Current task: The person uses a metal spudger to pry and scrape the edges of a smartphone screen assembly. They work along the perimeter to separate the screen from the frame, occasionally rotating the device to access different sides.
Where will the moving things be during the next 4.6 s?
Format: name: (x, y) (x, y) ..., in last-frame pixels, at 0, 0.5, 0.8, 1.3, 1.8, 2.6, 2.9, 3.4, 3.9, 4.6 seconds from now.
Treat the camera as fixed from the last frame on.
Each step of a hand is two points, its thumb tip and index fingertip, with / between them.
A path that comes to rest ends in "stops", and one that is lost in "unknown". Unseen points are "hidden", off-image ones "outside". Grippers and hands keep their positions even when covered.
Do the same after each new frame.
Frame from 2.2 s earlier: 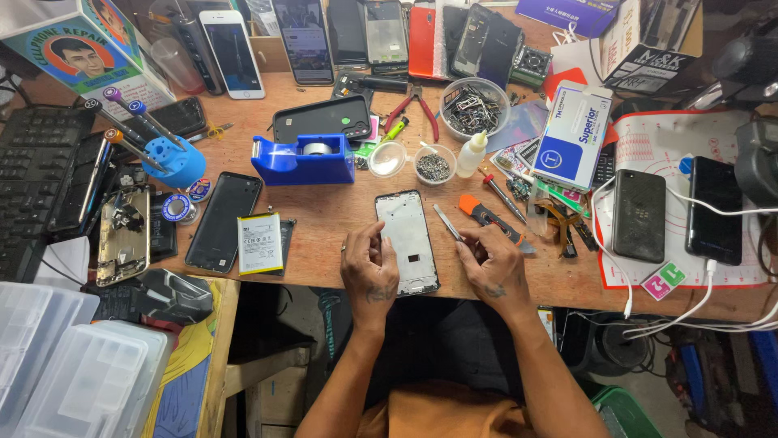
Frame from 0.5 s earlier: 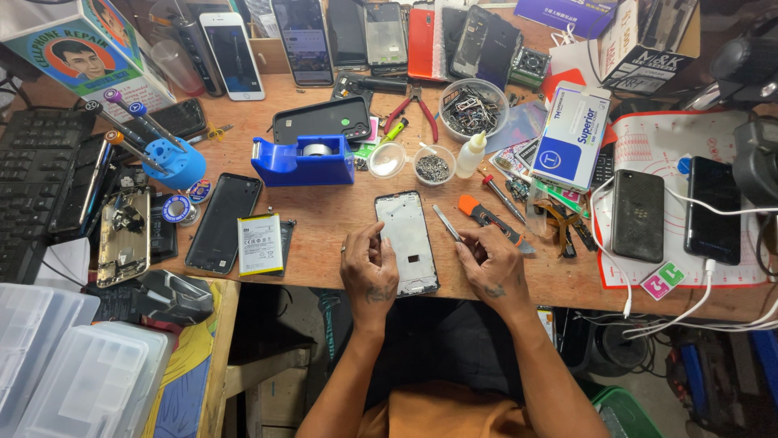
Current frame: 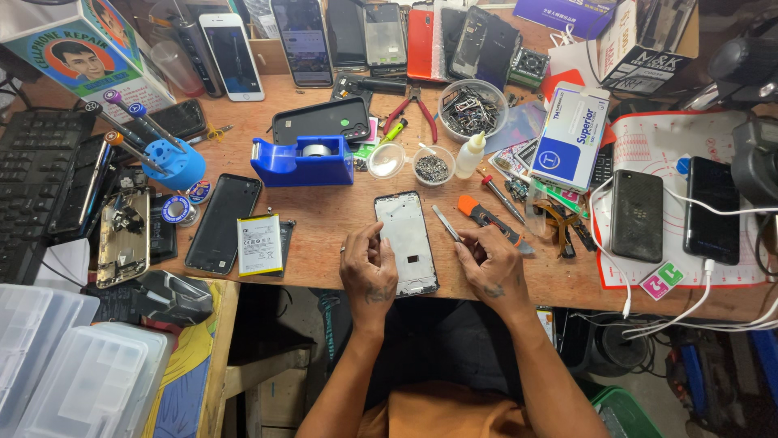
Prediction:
smartphone frame with silver plate: (406, 242) (407, 244) (407, 243) (406, 242) (400, 248) (403, 251) (406, 253) (409, 251) (395, 239) (389, 236)
thin metal spudger: (455, 232) (454, 234) (456, 233) (430, 239) (434, 236) (448, 235) (440, 241) (435, 239) (490, 244) (463, 299)
left hand: (384, 242)/(382, 225) (384, 242)/(381, 223) (387, 243)/(376, 222) (393, 261)/(377, 229) (400, 246)/(398, 241) (401, 259)/(396, 224) (407, 258)/(393, 223) (412, 257)/(398, 223) (395, 243)/(383, 230) (397, 242)/(372, 211)
right hand: (457, 244)/(459, 232) (455, 244)/(460, 232) (457, 240)/(460, 227) (434, 249)/(435, 242) (433, 246)/(433, 242) (447, 237)/(445, 231) (428, 243)/(429, 240) (430, 246)/(434, 247) (463, 244)/(458, 236) (446, 282)/(460, 292)

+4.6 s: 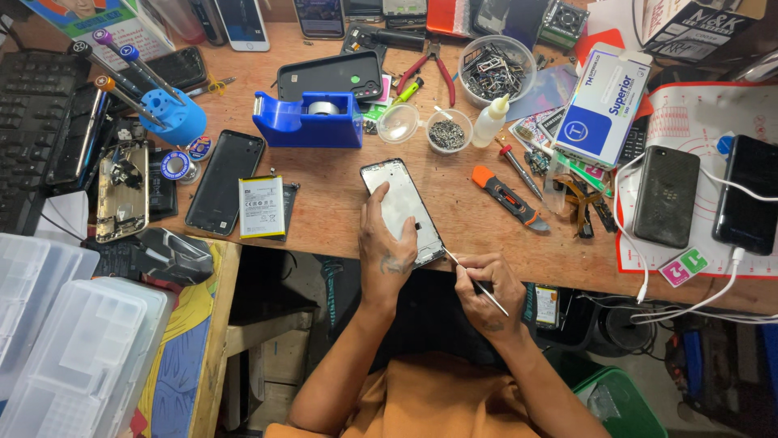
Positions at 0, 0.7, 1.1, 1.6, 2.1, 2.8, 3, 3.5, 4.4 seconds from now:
thin metal spudger: (477, 283) (477, 284) (475, 286) (476, 287) (475, 287) (461, 269) (465, 276) (454, 257) (453, 273)
right hand: (460, 265)/(475, 277) (463, 264)/(476, 276) (461, 265)/(472, 277) (462, 264)/(474, 276) (460, 264)/(472, 276) (448, 255)/(459, 262) (451, 257)/(465, 267) (441, 242)/(452, 248) (444, 261)/(451, 264)

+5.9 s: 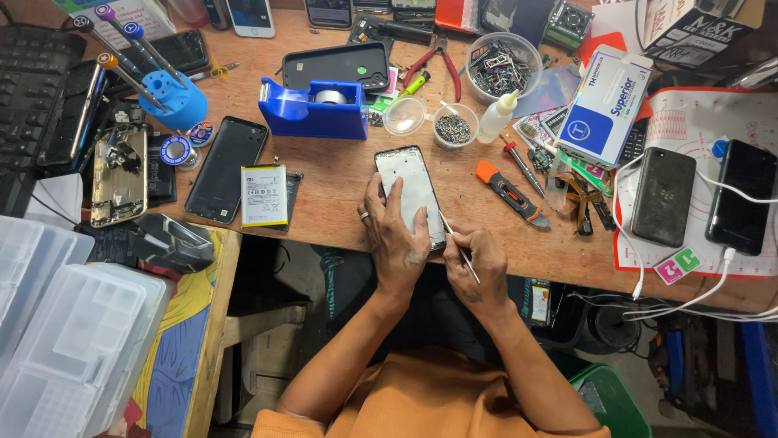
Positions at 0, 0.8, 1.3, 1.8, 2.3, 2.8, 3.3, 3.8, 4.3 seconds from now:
thin metal spudger: (459, 248) (459, 246) (460, 245) (460, 244) (454, 234) (457, 245) (459, 228) (480, 227) (453, 207)
right hand: (447, 236)/(460, 239) (449, 232)/(458, 236) (449, 230)/(459, 237) (452, 230)/(459, 234) (446, 221)/(455, 225) (450, 233)/(457, 235) (447, 219)/(454, 217) (462, 216)/(455, 207) (435, 208)/(440, 204)

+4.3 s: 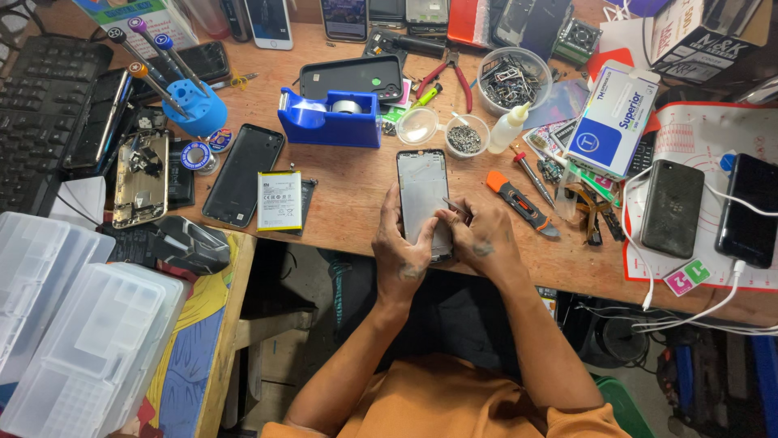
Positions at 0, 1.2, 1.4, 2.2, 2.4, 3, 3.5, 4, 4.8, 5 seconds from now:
thin metal spudger: (461, 213) (458, 221) (459, 222) (499, 237) (482, 252) (474, 253) (472, 240) (474, 252) stops
left hand: (436, 220)/(396, 181) (435, 228)/(403, 189) (433, 228)/(401, 190) (435, 230)/(416, 195) (436, 226)/(421, 210) (441, 221)/(430, 218) (441, 219)/(426, 192) (437, 209)/(420, 183) (429, 199)/(416, 165) (429, 200)/(415, 166)
right hand: (444, 213)/(448, 210) (449, 219)/(462, 218) (450, 222)/(456, 218) (481, 234)/(479, 220) (465, 242)/(472, 230) (460, 239)/(467, 238) (459, 230)/(465, 224) (463, 240)/(467, 233) (464, 237)/(464, 229) (464, 235)/(464, 227)

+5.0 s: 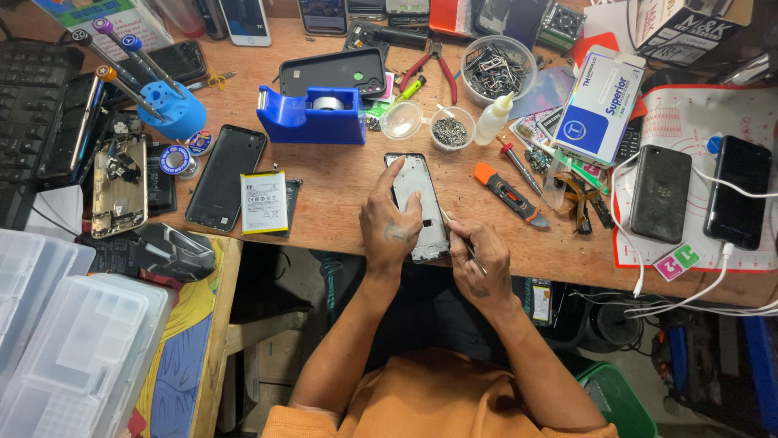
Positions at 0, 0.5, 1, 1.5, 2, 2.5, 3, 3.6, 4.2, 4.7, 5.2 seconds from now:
smartphone frame with silver plate: (417, 207) (416, 208) (414, 209) (415, 208) (415, 209) (417, 209) (416, 211) (416, 213) (422, 230) (433, 233) (432, 233)
thin metal spudger: (466, 245) (460, 233) (457, 243) (464, 238) (463, 228) (465, 235) (456, 211) (458, 219) (459, 220) (465, 218) (471, 230)
left hand: (416, 195)/(400, 161) (417, 195)/(400, 159) (414, 195)/(397, 159) (414, 195)/(398, 160) (418, 198)/(398, 160) (418, 196)/(400, 159) (421, 200)/(401, 161) (418, 201)/(400, 164) (429, 223)/(412, 183) (436, 205)/(412, 168) (435, 201)/(413, 178)
right hand: (453, 230)/(453, 222) (449, 226)/(449, 215) (448, 236)/(449, 226) (454, 228)/(454, 221) (451, 220)/(452, 214) (455, 228)/(456, 222) (445, 202)/(444, 196) (446, 213)/(448, 204) (448, 213)/(449, 205) (451, 209)/(454, 202) (457, 218)/(459, 215)

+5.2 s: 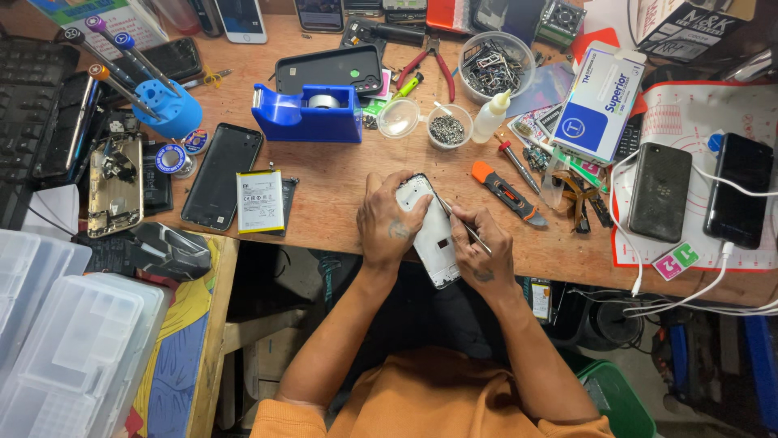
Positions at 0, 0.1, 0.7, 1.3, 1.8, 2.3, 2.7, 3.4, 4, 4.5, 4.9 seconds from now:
thin metal spudger: (468, 227) (468, 228) (464, 214) (479, 207) (469, 193) (489, 221) (478, 228) (472, 238) (469, 238) (462, 233) (460, 220)
right hand: (454, 216)/(456, 212) (454, 218)/(457, 215) (454, 206)/(456, 204) (461, 206)/(458, 193) (442, 195)/(448, 193) (472, 205)/(471, 189) (462, 219)/(460, 207) (455, 222)/(463, 225) (453, 222)/(463, 225) (449, 218)/(459, 223) (447, 210)/(455, 211)

